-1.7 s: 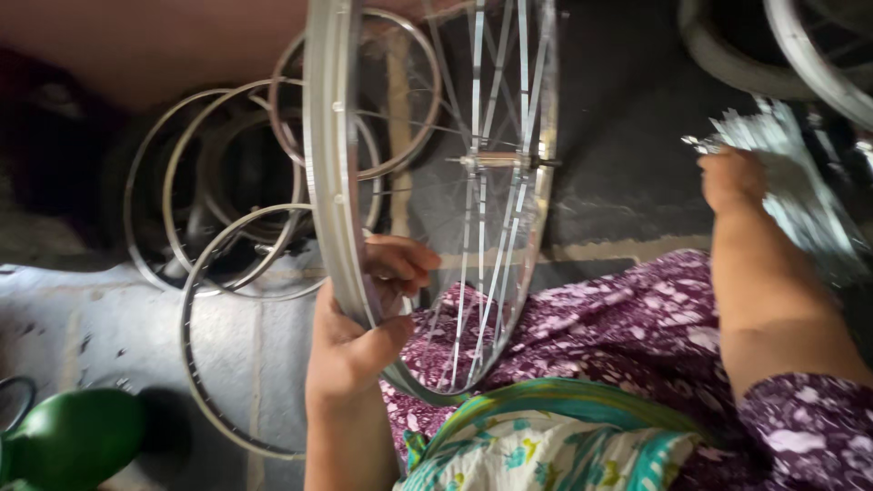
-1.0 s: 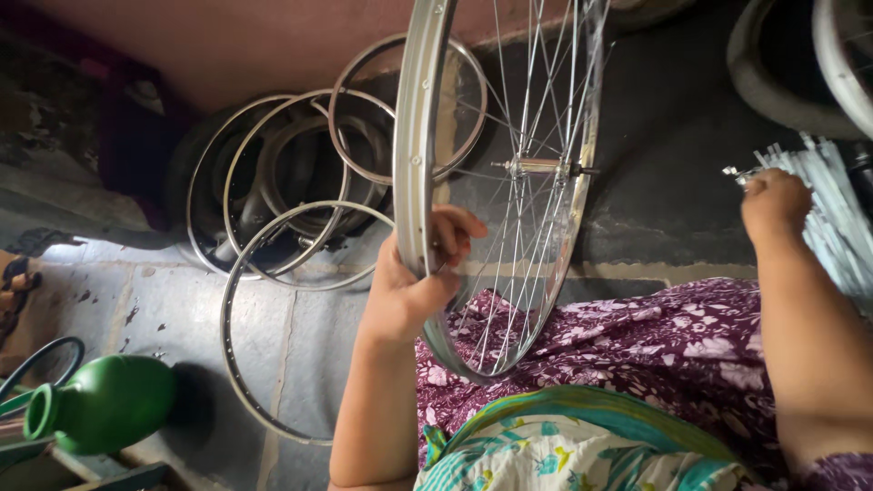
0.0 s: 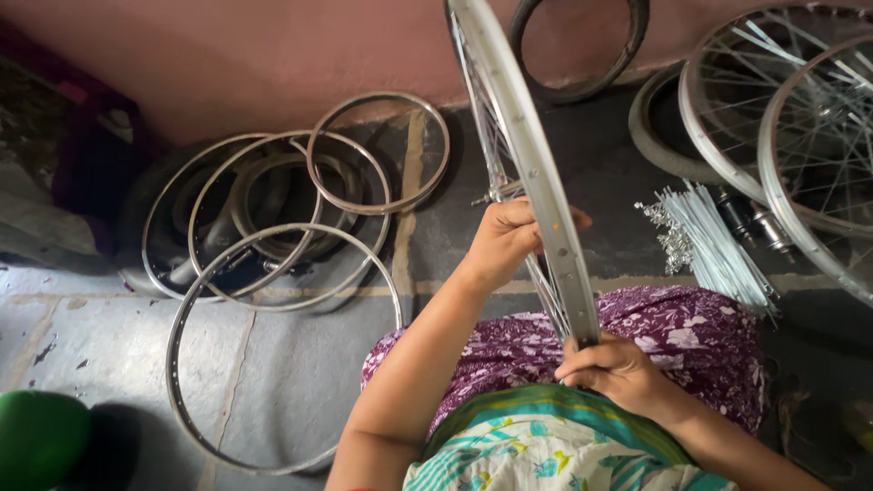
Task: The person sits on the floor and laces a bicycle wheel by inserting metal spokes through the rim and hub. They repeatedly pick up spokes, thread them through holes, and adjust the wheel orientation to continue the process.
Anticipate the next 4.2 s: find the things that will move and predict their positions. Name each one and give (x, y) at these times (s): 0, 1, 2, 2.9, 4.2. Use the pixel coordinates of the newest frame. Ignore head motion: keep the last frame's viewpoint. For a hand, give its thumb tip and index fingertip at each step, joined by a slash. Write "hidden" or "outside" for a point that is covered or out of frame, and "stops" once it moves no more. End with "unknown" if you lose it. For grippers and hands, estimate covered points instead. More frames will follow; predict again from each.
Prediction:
silver spoked bicycle wheel: (525, 177) (513, 191) (513, 189) (507, 192) (506, 192)
small metal spoke nipple: hidden (678, 281) (569, 224) (570, 264) hidden
left hand: (558, 225)/(574, 224) (556, 241)/(561, 237) (555, 231)/(567, 221) (551, 235)/(567, 237) (541, 236)/(555, 229)
right hand: (569, 385)/(561, 376) (682, 287)/(681, 277) (577, 238)/(568, 225) (598, 286)/(609, 255) (574, 344)/(587, 325)

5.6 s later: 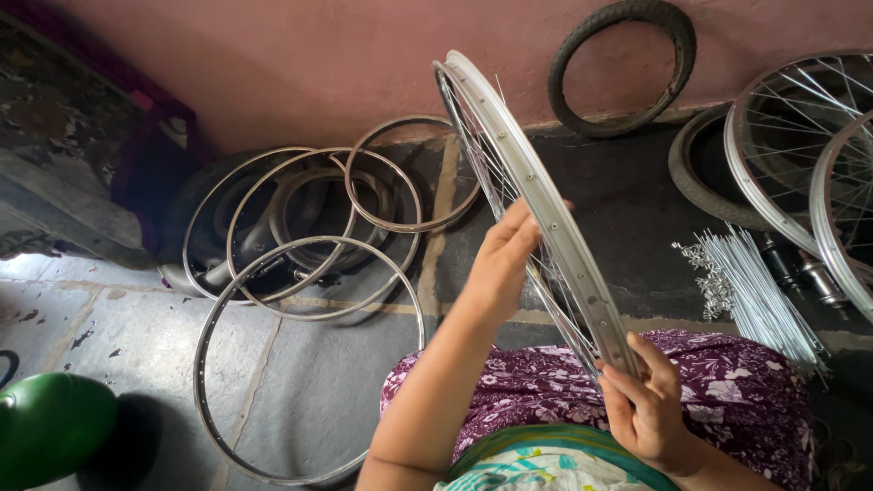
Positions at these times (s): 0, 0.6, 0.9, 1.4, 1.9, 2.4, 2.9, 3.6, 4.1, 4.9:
silver spoked bicycle wheel: (532, 218) (529, 228) (534, 231) (532, 226) (474, 218) (494, 214) (506, 207) (527, 204) (529, 208) (518, 214)
left hand: (538, 218)/(556, 205) (518, 190)/(525, 185) (512, 190)/(517, 173) (491, 150)/(498, 146) (442, 195)/(402, 118) (415, 214)/(430, 122) (448, 180)/(449, 107) (453, 206)/(465, 123) (445, 230)/(456, 157) (484, 273)/(488, 214)
right hand: (601, 383)/(609, 367) (597, 385)/(600, 370) (597, 382)/(603, 368) (587, 380)/(595, 362) (499, 414)/(479, 380) (555, 182)/(575, 160) (513, 221)/(491, 188) (528, 199)/(538, 193) (518, 165)/(507, 159) (494, 234)/(488, 229)

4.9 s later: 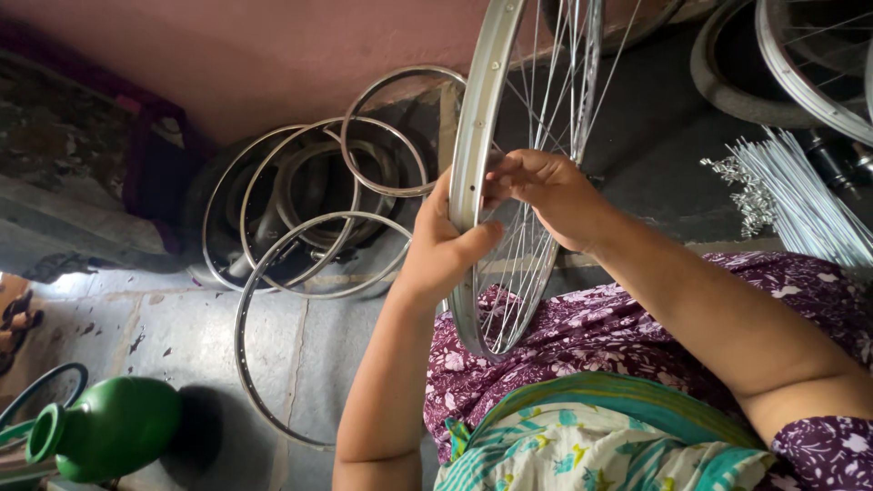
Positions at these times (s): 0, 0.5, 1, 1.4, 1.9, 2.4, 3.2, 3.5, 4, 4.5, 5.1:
silver spoked bicycle wheel: (521, 157) (494, 176) (479, 186) (472, 191) (471, 171) (541, 143) (552, 150) (555, 152) (550, 157) stops
small metal spoke nipple: hidden hidden hidden hidden (674, 231) hidden hidden hidden (701, 283) (620, 215) (610, 223)
left hand: (492, 228)/(488, 163) (425, 268)/(428, 194) (405, 314)/(393, 228) (387, 308)/(379, 228) (398, 234)/(401, 163) (598, 183)/(572, 139) (606, 226)/(619, 222) (601, 226)/(609, 235) (598, 225)/(609, 223) (600, 221)/(613, 212) (594, 226)/(608, 217)
right hand: (498, 183)/(491, 179) (720, 166)/(718, 158) (722, 209)/(727, 205) (744, 218)/(743, 219) (676, 230)/(669, 222) (611, 328)/(601, 323) (619, 356)/(605, 351) (624, 359)/(611, 355) (718, 289)/(701, 270) (634, 234)/(617, 218) (613, 244)/(608, 236)

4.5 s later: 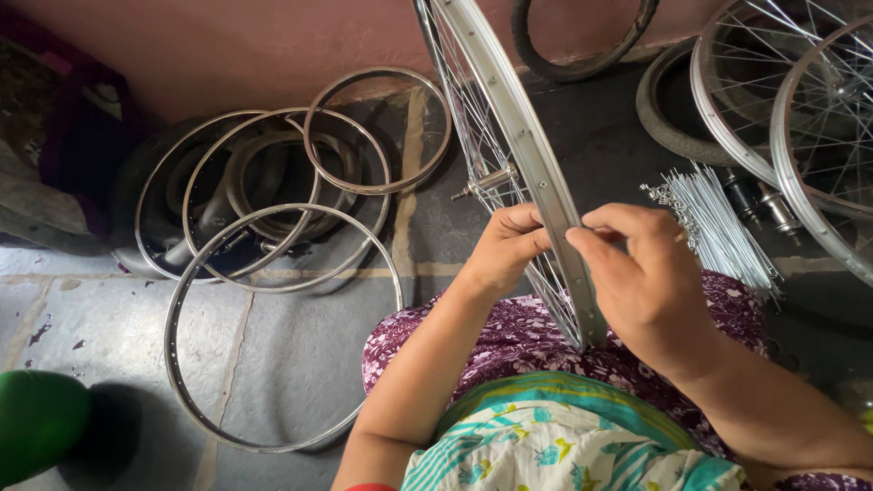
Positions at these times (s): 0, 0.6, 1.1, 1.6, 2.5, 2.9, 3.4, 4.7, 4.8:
silver spoked bicycle wheel: (511, 169) (508, 170) (498, 171) (496, 177) (496, 178) (493, 176) (494, 173) (456, 154) (457, 153)
small metal spoke nipple: (574, 228) (564, 235) (557, 241) hidden hidden hidden hidden hidden hidden
left hand: (554, 234)/(566, 227) (549, 239)/(561, 232) (543, 239)/(552, 229) (546, 245)/(558, 240) (544, 249)/(556, 247) (526, 246)/(557, 247) (537, 245)/(560, 234) (369, 221)/(369, 173) (371, 217)/(372, 169)
right hand: (584, 247)/(572, 230) (566, 255)/(562, 246) (565, 266)/(552, 246) (592, 319)/(620, 283) (578, 332)/(596, 291) (575, 333)/(590, 291) (572, 325)/(591, 283) (508, 257)/(487, 229) (508, 252)/(492, 222)

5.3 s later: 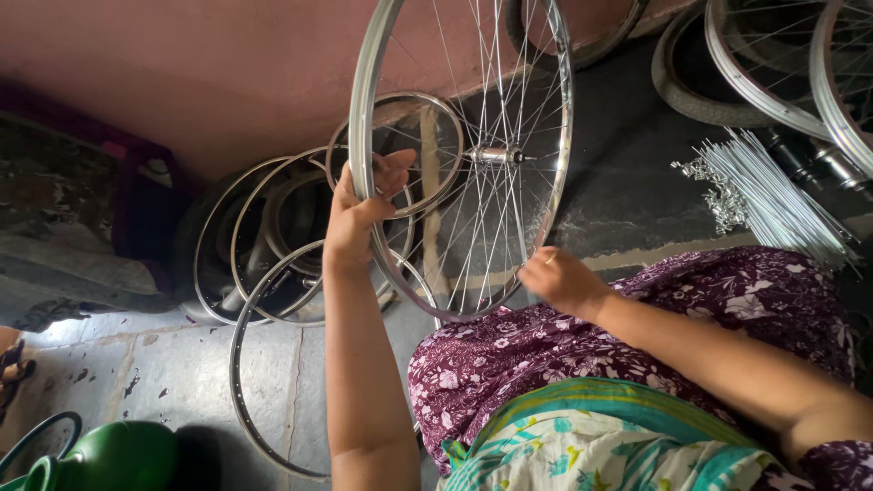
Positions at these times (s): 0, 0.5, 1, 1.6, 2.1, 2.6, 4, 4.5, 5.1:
silver spoked bicycle wheel: (471, 153) (484, 165) (484, 169) (499, 171) (502, 166) (498, 174) (483, 201) (476, 181) (528, 160)
left hand: (389, 213)/(383, 164) (423, 266)/(413, 217) (438, 283)/(426, 240) (446, 304)/(438, 265) (474, 319)/(468, 286) (491, 275)/(436, 225) (434, 337)/(441, 267) (430, 248)/(432, 212) (624, 214)/(599, 194)
right hand: (528, 271)/(527, 274) (462, 177)/(426, 152) (467, 163)/(474, 159) (451, 160)/(436, 153) (485, 138)/(483, 152) (493, 189)/(483, 190) (718, 213)/(723, 210) (667, 215)/(664, 207) (607, 343)/(599, 335)

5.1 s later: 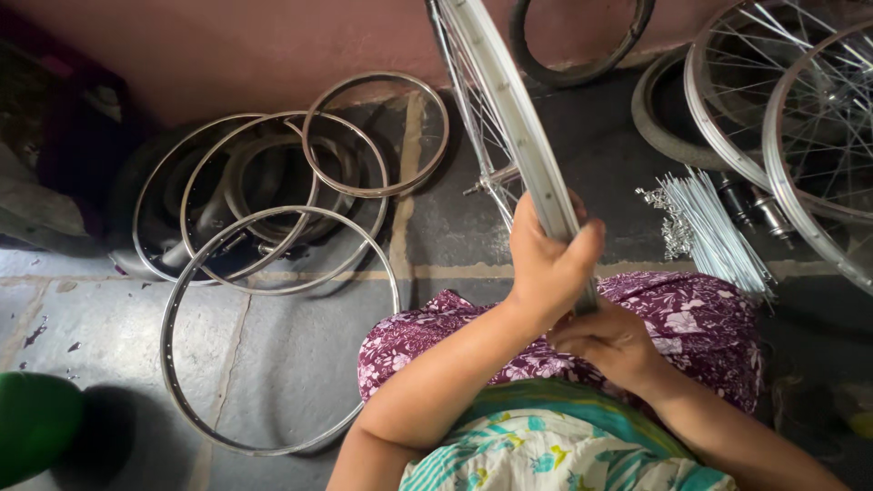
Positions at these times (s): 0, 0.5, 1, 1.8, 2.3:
left hand: (598, 228)/(578, 206) (563, 211)/(577, 209) (552, 219)/(562, 227) (556, 212)/(567, 204) (558, 214)/(567, 204)
right hand: (559, 349)/(552, 341) (565, 362)/(557, 352) (573, 372)/(563, 364) (580, 220)/(567, 203) (580, 220)/(572, 207)

